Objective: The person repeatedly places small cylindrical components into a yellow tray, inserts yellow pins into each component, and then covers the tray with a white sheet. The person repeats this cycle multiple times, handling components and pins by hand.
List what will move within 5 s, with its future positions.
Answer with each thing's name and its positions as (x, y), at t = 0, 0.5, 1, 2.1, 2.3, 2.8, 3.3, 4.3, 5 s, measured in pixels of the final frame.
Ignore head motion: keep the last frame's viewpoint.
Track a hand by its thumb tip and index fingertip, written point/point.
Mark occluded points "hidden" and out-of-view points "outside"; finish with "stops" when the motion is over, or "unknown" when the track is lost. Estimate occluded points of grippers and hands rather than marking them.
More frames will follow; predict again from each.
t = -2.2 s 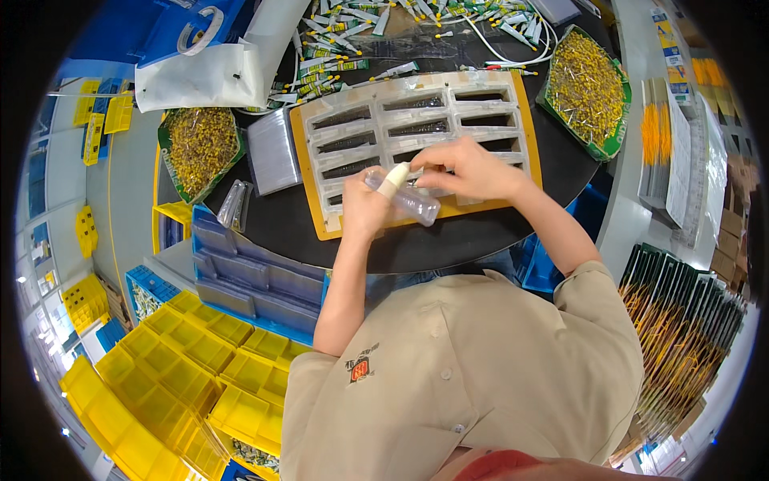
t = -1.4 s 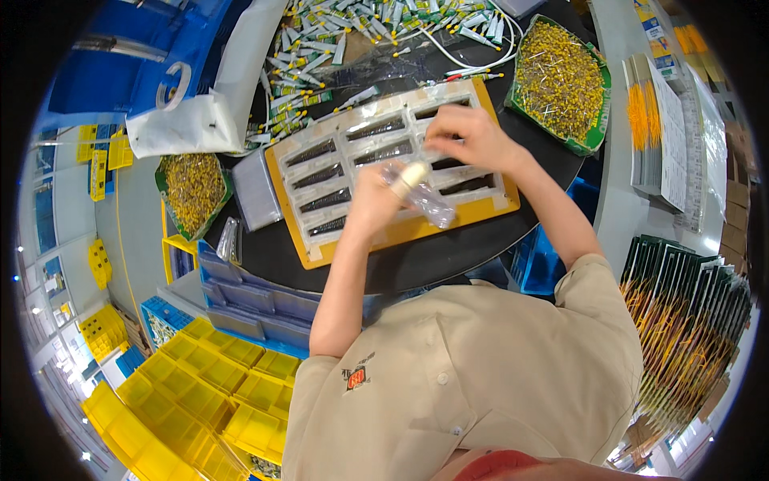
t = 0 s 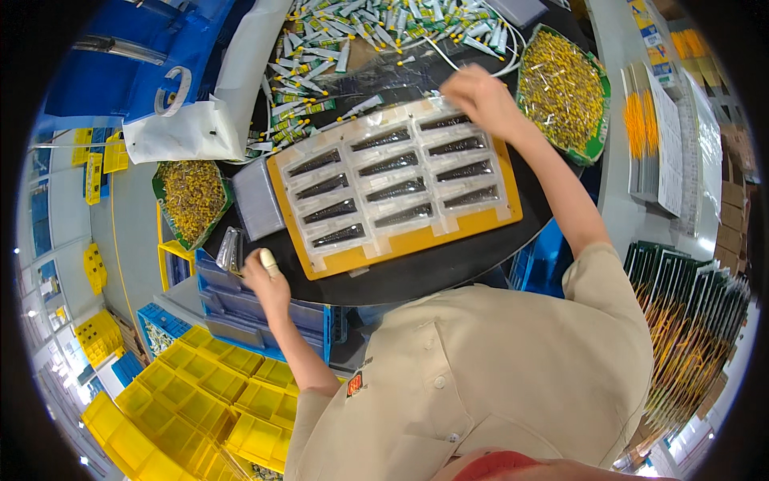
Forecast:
yellow-capped glue tube: hidden (423, 66) (451, 121) stops
yellow-capped glue tube: hidden hidden hidden hidden hidden hidden hidden (351, 74) (383, 62)
left hand: (265, 255)/(257, 248) (278, 96)/(276, 68) (346, 97)/(345, 86) (293, 144)/(289, 135) (284, 125)/(281, 113) (309, 206)/(307, 196) (318, 202)/(314, 197) (399, 233)/(414, 218) (376, 96)/(366, 85)
right hand: (452, 98)/(448, 90) (440, 73)/(437, 64) (464, 48)/(468, 38) (324, 118)/(321, 108) (325, 121)/(324, 111) (359, 124)/(343, 123) (420, 160)/(404, 151) (404, 137)/(398, 130) (387, 70)/(394, 60)

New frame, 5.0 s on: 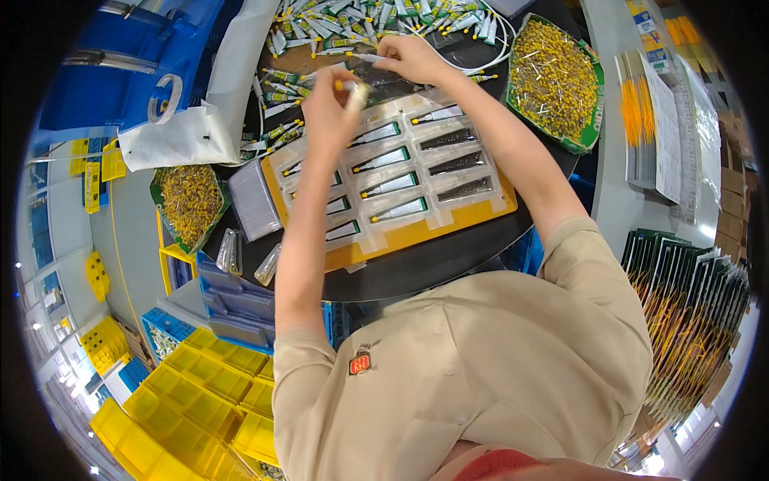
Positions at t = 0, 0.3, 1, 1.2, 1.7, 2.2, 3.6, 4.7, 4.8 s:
yellow-capped glue tube: (373, 58) (458, 128) (453, 138) stops
yellow-capped glue tube: (348, 85) (466, 188) stops
yellow-capped glue tube: hidden hidden (341, 83) (357, 81) (465, 158) stops
bunch of yellow pins: hidden hidden hidden hidden hidden hidden (520, 82) (338, 185) (338, 186)
left hand: (365, 92)/(356, 82) (466, 190)/(465, 182) (338, 91)/(333, 82) (362, 90)/(355, 81) (457, 158)/(450, 153) (478, 107)/(481, 91) (511, 88)/(514, 81) (332, 194)/(344, 197) (333, 196)/(344, 198)
right hand: (377, 66)/(383, 55) (466, 121)/(463, 113) (538, 62)/(521, 40) (541, 59)/(522, 40) (538, 59)/(531, 45) (551, 66)/(546, 56) (527, 75)/(521, 69) (407, 157)/(401, 147) (408, 164)/(401, 154)

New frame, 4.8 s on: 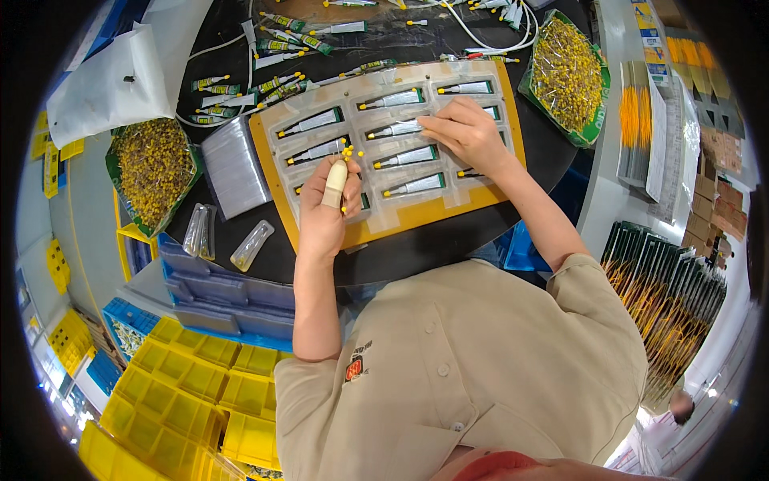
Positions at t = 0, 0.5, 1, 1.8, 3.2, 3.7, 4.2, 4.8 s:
bunch of yellow pins: (348, 154) (384, 176) (409, 240) hidden hidden hidden hidden hidden
left hand: (342, 165)/(354, 168) (377, 185)/(390, 185) (400, 233)/(413, 247) (142, 168)/(117, 160) (324, 189)/(317, 181) (303, 189)/(298, 177) (341, 149)/(343, 137) (336, 155)/(335, 143)
right hand: (424, 136)/(421, 124) (429, 184)/(421, 169) (433, 233)/(432, 226) (485, 94)/(481, 88) (336, 116)/(333, 110) (356, 159)/(347, 155) (422, 180)/(413, 172) (431, 185)/(425, 177)

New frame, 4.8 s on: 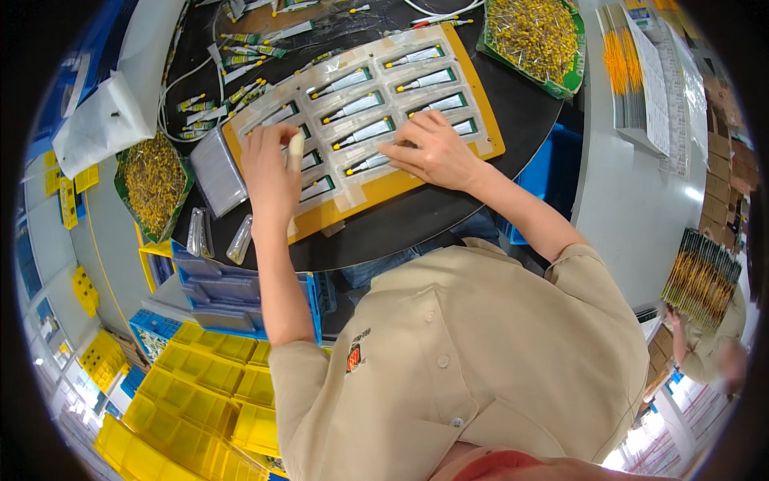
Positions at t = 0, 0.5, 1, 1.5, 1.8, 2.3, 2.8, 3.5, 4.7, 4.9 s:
white printed backing card: (654, 84) (654, 84) (654, 84) (654, 84) (654, 84) (650, 71) (672, 65) (373, 172) (136, 226) (136, 226)
white printed backing card: hidden hidden hidden hidden hidden hidden hidden hidden (519, 37) (474, 77)
round black turntable: (330, 34) (330, 34) (330, 34) (330, 34) (330, 34) (330, 34) (330, 34) (330, 34) (324, 47) (332, 51)
yellow slotted tray: (361, 129) (361, 129) (361, 129) (361, 129) (361, 129) (361, 129) (361, 129) (361, 129) (199, 157) (164, 152)
yellow slotted tray: hidden hidden hidden hidden hidden hidden hidden hidden (482, 39) (450, 64)
left hand: (299, 145)/(295, 134) (458, 138)/(460, 129) (356, 170)/(362, 150) (394, 169)/(396, 159) (398, 171)/(399, 159) (137, 232)/(133, 236) (323, 208)/(315, 178) (306, 143)/(285, 111) (384, 296)/(391, 287) (337, 254)/(344, 240)
right hand: (399, 159)/(389, 152) (455, 105)/(445, 93) (437, 63)/(440, 58) (460, 123)/(461, 117) (451, 79)/(451, 71) (642, 82)/(651, 82) (680, 87)/(680, 74) (443, 223)/(422, 222) (541, 97)/(536, 85) (492, 65)/(493, 41)

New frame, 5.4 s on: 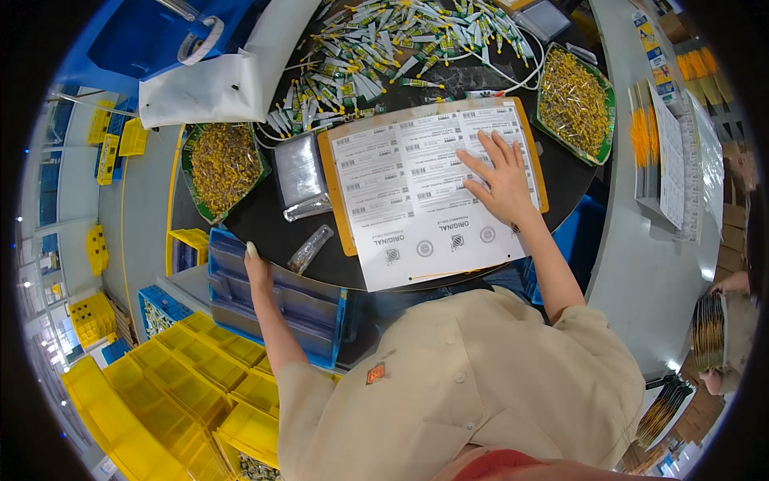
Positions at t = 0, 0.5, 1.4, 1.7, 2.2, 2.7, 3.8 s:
stack of clear plastic blisters: (308, 209) (308, 209) (290, 205) (432, 222) (358, 202) (372, 223) (415, 188)
white printed backing card: (430, 192) (474, 200) (626, 296) (649, 258) stops
left hand: (244, 240)/(256, 236) (403, 307)/(416, 288) (285, 204)/(282, 197) (424, 237)/(429, 222) (361, 185)/(358, 192) (370, 206)/(366, 214) (419, 175)/(414, 188)
right hand: (468, 182)/(460, 156) (394, 182)/(403, 175) (624, 353)/(622, 356) (550, 238)/(553, 215) (367, 169)/(360, 155) (378, 168)/(368, 154) (436, 160)/(435, 154)

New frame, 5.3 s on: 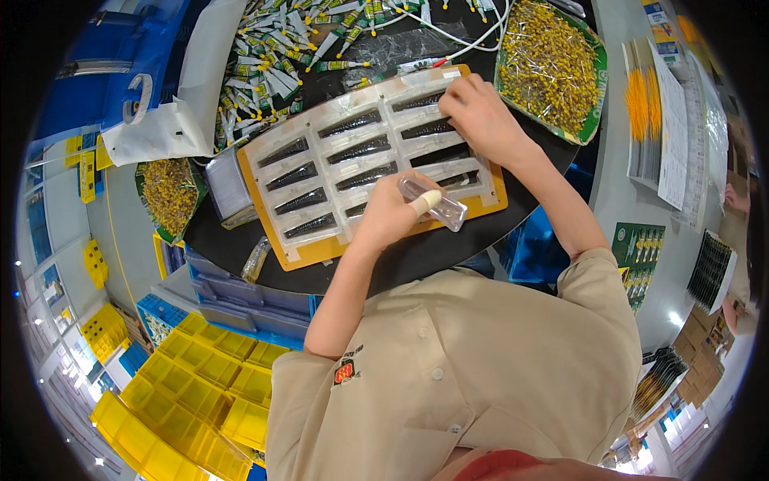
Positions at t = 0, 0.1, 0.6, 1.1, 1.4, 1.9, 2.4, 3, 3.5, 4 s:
stack of clear plastic blisters: (433, 202) (419, 195) (429, 244) (214, 231) stops
yellow-capped glue tube: hidden hidden hidden hidden (342, 8) (408, 103) (416, 102) (426, 100) stops
yellow-capped glue tube: hidden hidden hidden hidden hidden hidden (294, 94) (288, 150) stops
yellow-capped glue tube: hidden hidden hidden hidden hidden hidden hidden (298, 173) (300, 172) (319, 166)
yellow-capped glue tube: hidden hidden hidden hidden hidden hidden hidden (292, 75) (324, 106) (359, 144)
left hand: (439, 181)/(432, 194) (421, 173)/(417, 187) (424, 223)/(423, 233) (191, 221)/(187, 222) (314, 156)/(286, 122) (275, 85)/(290, 67) (283, 114)/(290, 93) (284, 192)/(279, 155) (314, 207)/(309, 175) (338, 179)/(304, 134)
right hand: (454, 116)/(445, 101) (441, 142)/(434, 126) (459, 191)/(457, 182) (392, 11)/(389, 7) (368, 20)/(365, 16) (404, 92)/(400, 88) (378, 119)/(362, 116) (292, 85)/(284, 74) (291, 84)/(287, 79) (385, 143)/(373, 137)

